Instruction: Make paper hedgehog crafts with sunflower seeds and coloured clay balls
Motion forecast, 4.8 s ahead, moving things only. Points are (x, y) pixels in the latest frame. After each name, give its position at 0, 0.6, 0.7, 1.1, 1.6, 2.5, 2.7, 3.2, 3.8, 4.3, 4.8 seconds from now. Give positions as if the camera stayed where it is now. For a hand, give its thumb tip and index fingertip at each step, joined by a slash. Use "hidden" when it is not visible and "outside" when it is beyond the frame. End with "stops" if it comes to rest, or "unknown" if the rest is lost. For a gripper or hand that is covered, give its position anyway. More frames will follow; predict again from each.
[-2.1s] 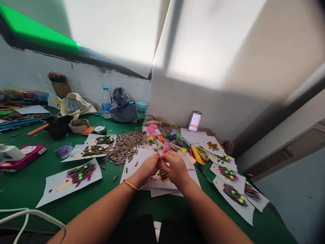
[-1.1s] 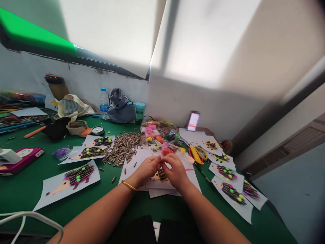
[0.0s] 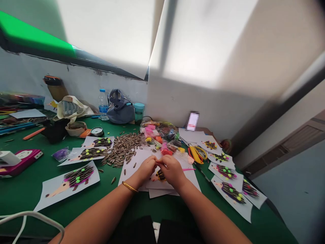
striped sunflower seed shell: (156, 161) (154, 155) (155, 155) (156, 154) (158, 156) (172, 171) (170, 175) (170, 177) (169, 177) hidden hidden
left hand: (156, 164)/(156, 165) (155, 158)/(155, 162) (156, 157)/(155, 161) (158, 156)/(157, 160) (157, 156)/(157, 155) (157, 157)/(157, 159) (157, 157)/(157, 159) (157, 157)/(157, 159) (157, 157)/(157, 160) (156, 158)/(156, 159) (151, 168)/(150, 165)
right hand: (159, 163)/(157, 165) (158, 157)/(155, 158) (158, 156)/(155, 158) (160, 157)/(156, 158) (161, 156)/(159, 155) (175, 173)/(172, 171) (173, 178)/(170, 177) (173, 178)/(170, 178) (172, 178)/(168, 180) (174, 175)/(171, 175) (183, 172)/(178, 171)

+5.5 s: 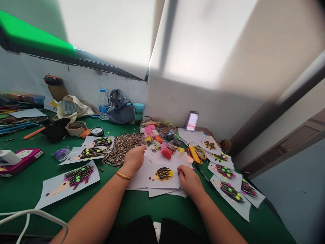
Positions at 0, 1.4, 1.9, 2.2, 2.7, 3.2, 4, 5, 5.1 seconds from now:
left hand: (143, 151)/(146, 150) (159, 159)/(160, 156) (153, 159)/(154, 158) (154, 161)/(155, 160) (155, 162)/(156, 160) (142, 147)/(150, 149) (159, 156)/(158, 156) (160, 160)/(158, 165) (158, 163)/(158, 165)
right hand: (181, 171)/(177, 171) (175, 170)/(173, 170) (172, 173)/(170, 173) (172, 172)/(169, 173) (171, 173)/(168, 174) (161, 167)/(157, 166) (162, 157)/(160, 152) (162, 162)/(157, 161) (161, 162)/(157, 161)

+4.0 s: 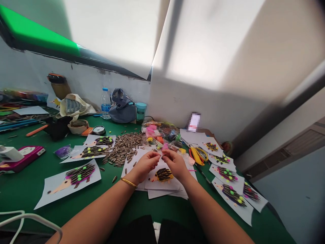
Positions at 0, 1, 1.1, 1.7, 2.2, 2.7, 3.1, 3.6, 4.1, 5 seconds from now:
striped sunflower seed shell: (161, 156) (161, 161) (160, 160) (157, 157) (156, 155) (156, 153) (156, 152) (165, 154) (177, 168) (171, 174)
left hand: (161, 156)/(159, 156) (161, 161)/(159, 166) (160, 163)/(159, 166) (157, 160)/(156, 164) (155, 158)/(155, 163) (154, 157)/(155, 159) (155, 154)/(156, 156) (152, 154)/(153, 157) stops
right hand: (164, 157)/(161, 153) (163, 162)/(159, 162) (163, 163)/(159, 162) (160, 160)/(157, 159) (159, 156)/(156, 158) (159, 155)/(155, 154) (159, 154)/(155, 153) (167, 155)/(165, 155) (178, 171)/(177, 169) (174, 176)/(171, 177)

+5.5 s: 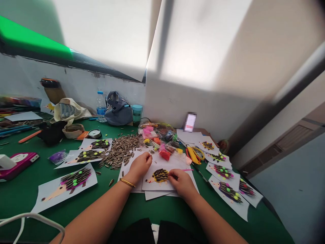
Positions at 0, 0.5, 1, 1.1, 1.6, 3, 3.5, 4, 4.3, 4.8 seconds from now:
striped sunflower seed shell: hidden hidden (164, 169) (165, 170) (172, 170) (167, 172) hidden hidden hidden hidden
left hand: (150, 157)/(150, 161) (151, 158)/(152, 161) (165, 171)/(166, 175) (166, 173)/(168, 177) (153, 160)/(153, 164) (153, 163)/(154, 165) (150, 150)/(155, 154) (150, 150)/(163, 155) (159, 158)/(160, 158) (157, 158)/(156, 158)
right hand: (171, 177)/(168, 178) (170, 177)/(167, 178) (169, 174)/(163, 167) (168, 174)/(163, 170) (175, 170)/(172, 168) (171, 172)/(166, 171) (173, 167)/(168, 165) (159, 166)/(155, 164) (159, 159)/(157, 160) (157, 159)/(154, 156)

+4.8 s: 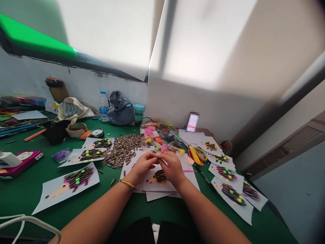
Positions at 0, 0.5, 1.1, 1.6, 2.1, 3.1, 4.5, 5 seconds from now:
striped sunflower seed shell: (157, 157) (156, 159) (155, 159) (155, 156) (156, 156) (174, 170) (170, 169) (173, 173)
left hand: (159, 159)/(157, 158) (157, 162)/(155, 166) (154, 162)/(153, 165) (157, 157)/(157, 164) (157, 158)/(159, 160) (157, 161)/(158, 162) (162, 166)/(165, 164) (154, 165)/(158, 166)
right hand: (159, 159)/(156, 156) (159, 160)/(156, 160) (157, 160)/(154, 160) (158, 159)/(155, 160) (159, 159)/(153, 155) (176, 168)/(175, 169) (173, 170)/(172, 170) (175, 173)/(173, 174)

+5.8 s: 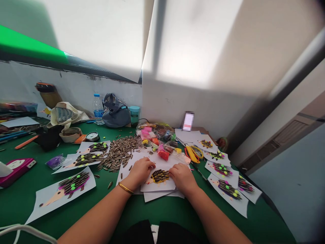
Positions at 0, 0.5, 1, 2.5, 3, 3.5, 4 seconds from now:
striped sunflower seed shell: hidden hidden hidden (167, 171) (172, 177) stops
left hand: (151, 167)/(155, 168) (152, 166)/(155, 168) (143, 158)/(146, 157) (161, 170)/(164, 168) (152, 166)/(154, 167) stops

